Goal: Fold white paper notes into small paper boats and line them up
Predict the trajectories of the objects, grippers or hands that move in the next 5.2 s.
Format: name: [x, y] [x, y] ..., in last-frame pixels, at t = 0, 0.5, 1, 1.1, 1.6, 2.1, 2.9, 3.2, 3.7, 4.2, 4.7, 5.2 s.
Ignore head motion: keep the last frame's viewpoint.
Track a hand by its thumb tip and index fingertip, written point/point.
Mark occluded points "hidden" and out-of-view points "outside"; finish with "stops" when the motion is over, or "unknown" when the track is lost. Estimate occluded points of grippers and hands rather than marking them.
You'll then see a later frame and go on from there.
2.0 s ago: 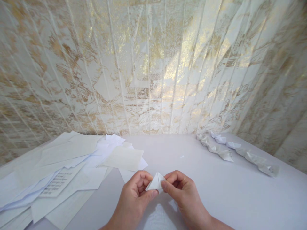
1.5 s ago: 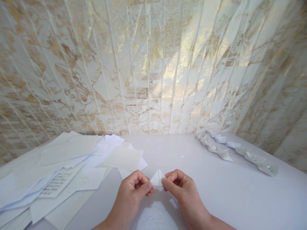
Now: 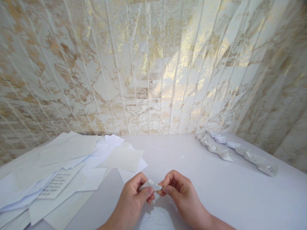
folded white paper boat: [152, 185] [156, 189] [158, 185] [157, 185] [153, 195] [153, 201] [157, 193] [158, 193] [155, 193] [156, 194] [157, 194] [158, 187]
left hand: [153, 186]/[150, 192] [157, 193]/[151, 181] [156, 184]/[152, 182] [156, 185]/[154, 185] [157, 187]/[156, 183] [159, 195]/[153, 197] [153, 183]/[159, 197] [159, 189]/[158, 198] [160, 190]/[148, 200] [161, 190]/[148, 198] [160, 189]/[149, 197] [160, 189]/[154, 196]
right hand: [162, 187]/[166, 190] [159, 192]/[164, 199] [163, 187]/[168, 195] [164, 188]/[164, 195] [158, 201]/[153, 200] [158, 204]/[158, 200] [163, 194]/[165, 186] [160, 195]/[164, 188] [158, 202]/[157, 195] [157, 190]/[159, 200] [157, 188]/[160, 197] [159, 183]/[161, 191]

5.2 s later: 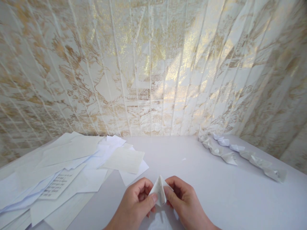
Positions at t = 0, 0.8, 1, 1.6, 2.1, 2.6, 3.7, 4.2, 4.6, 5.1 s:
left hand: [162, 193]/[155, 199] [156, 187]/[156, 189] [158, 188]/[157, 191] [158, 189]/[154, 196] [163, 202]/[166, 194] [163, 199]/[166, 190] [157, 187]/[153, 195] [158, 186]/[154, 187] [159, 185]/[153, 192] [163, 198]/[150, 202]
right hand: [161, 186]/[163, 194] [167, 195]/[163, 191] [168, 190]/[169, 193] [164, 193]/[160, 188] [165, 184]/[164, 190] [161, 190]/[159, 182] [162, 188]/[159, 189] [161, 190]/[158, 191] [161, 189]/[160, 188] [162, 191]/[167, 195]

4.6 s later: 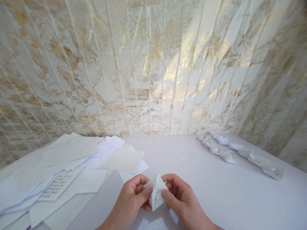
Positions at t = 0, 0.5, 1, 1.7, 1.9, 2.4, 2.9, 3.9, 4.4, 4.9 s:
folded white paper boat: [156, 192] [158, 194] [159, 201] [159, 187] [159, 192] [155, 189] [154, 190] [160, 200] [155, 194] [156, 197]
left hand: [158, 184]/[152, 191] [162, 197]/[149, 201] [160, 194]/[157, 199] [153, 182]/[154, 179] [158, 187]/[158, 185] [156, 192]/[158, 180] [154, 194]/[157, 176] [165, 207]/[164, 197] [163, 199]/[158, 200] [162, 206]/[157, 200]
right hand: [160, 188]/[159, 187] [161, 191]/[166, 194] [162, 212]/[156, 201] [166, 192]/[168, 201] [165, 197]/[163, 203] [163, 196]/[162, 197] [161, 195]/[162, 195] [170, 196]/[162, 200] [159, 196]/[161, 193] [161, 197]/[165, 201]

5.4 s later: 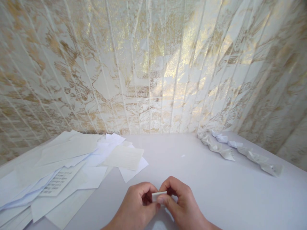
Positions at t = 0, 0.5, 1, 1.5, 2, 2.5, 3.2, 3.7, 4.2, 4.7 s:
folded white paper boat: [159, 197] [159, 203] [162, 209] [161, 199] [161, 203] [159, 206] [156, 189] [156, 190] [155, 191] [156, 197]
left hand: [165, 199]/[158, 203] [164, 207]/[156, 219] [171, 210]/[165, 225] [166, 197]/[156, 212] [165, 203]/[157, 218] [167, 204]/[155, 214] [160, 188]/[158, 202] [160, 190]/[159, 186] [159, 195]/[165, 182] [157, 197]/[164, 176]
right hand: [161, 197]/[163, 198] [158, 199]/[164, 209] [155, 198]/[171, 213] [158, 191]/[168, 207] [159, 192]/[173, 207] [159, 192]/[171, 208] [161, 188]/[160, 196] [162, 192]/[154, 189] [159, 193]/[157, 192] [158, 199]/[156, 199]

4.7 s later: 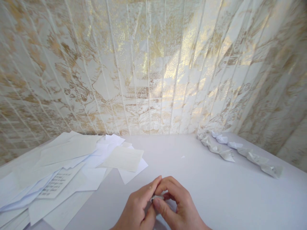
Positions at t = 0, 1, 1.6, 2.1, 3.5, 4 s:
folded white paper boat: [156, 199] [157, 193] [156, 189] [155, 187] [153, 202] [153, 213]
left hand: [156, 199]/[163, 177] [156, 198]/[161, 179] [154, 191]/[160, 178] [149, 184]/[156, 176] [157, 193]/[153, 199] [157, 192]/[155, 196]
right hand: [157, 201]/[155, 201] [166, 201]/[161, 195] [168, 195]/[164, 192] [169, 196]/[162, 194] [163, 204]/[157, 197] [159, 200]/[158, 203]

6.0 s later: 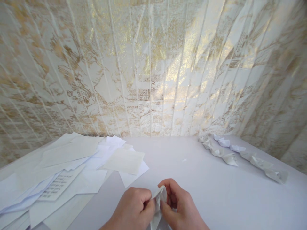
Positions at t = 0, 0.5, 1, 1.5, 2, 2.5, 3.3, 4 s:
folded white paper boat: [158, 206] [158, 204] [157, 206] [156, 205] [153, 211] [158, 210] [160, 207] [157, 202]
left hand: [152, 200]/[143, 212] [152, 201]/[145, 209] [156, 201]/[145, 198] [157, 195]/[154, 196] [148, 201]/[157, 196] [154, 223]/[155, 217] [145, 206]/[149, 217] [146, 195]/[149, 208]
right hand: [161, 204]/[158, 194] [162, 206]/[157, 187] [166, 209]/[157, 191] [165, 211]/[156, 196] [165, 208]/[157, 202] [169, 200]/[169, 206] [169, 207]/[171, 218] [166, 205]/[170, 214]

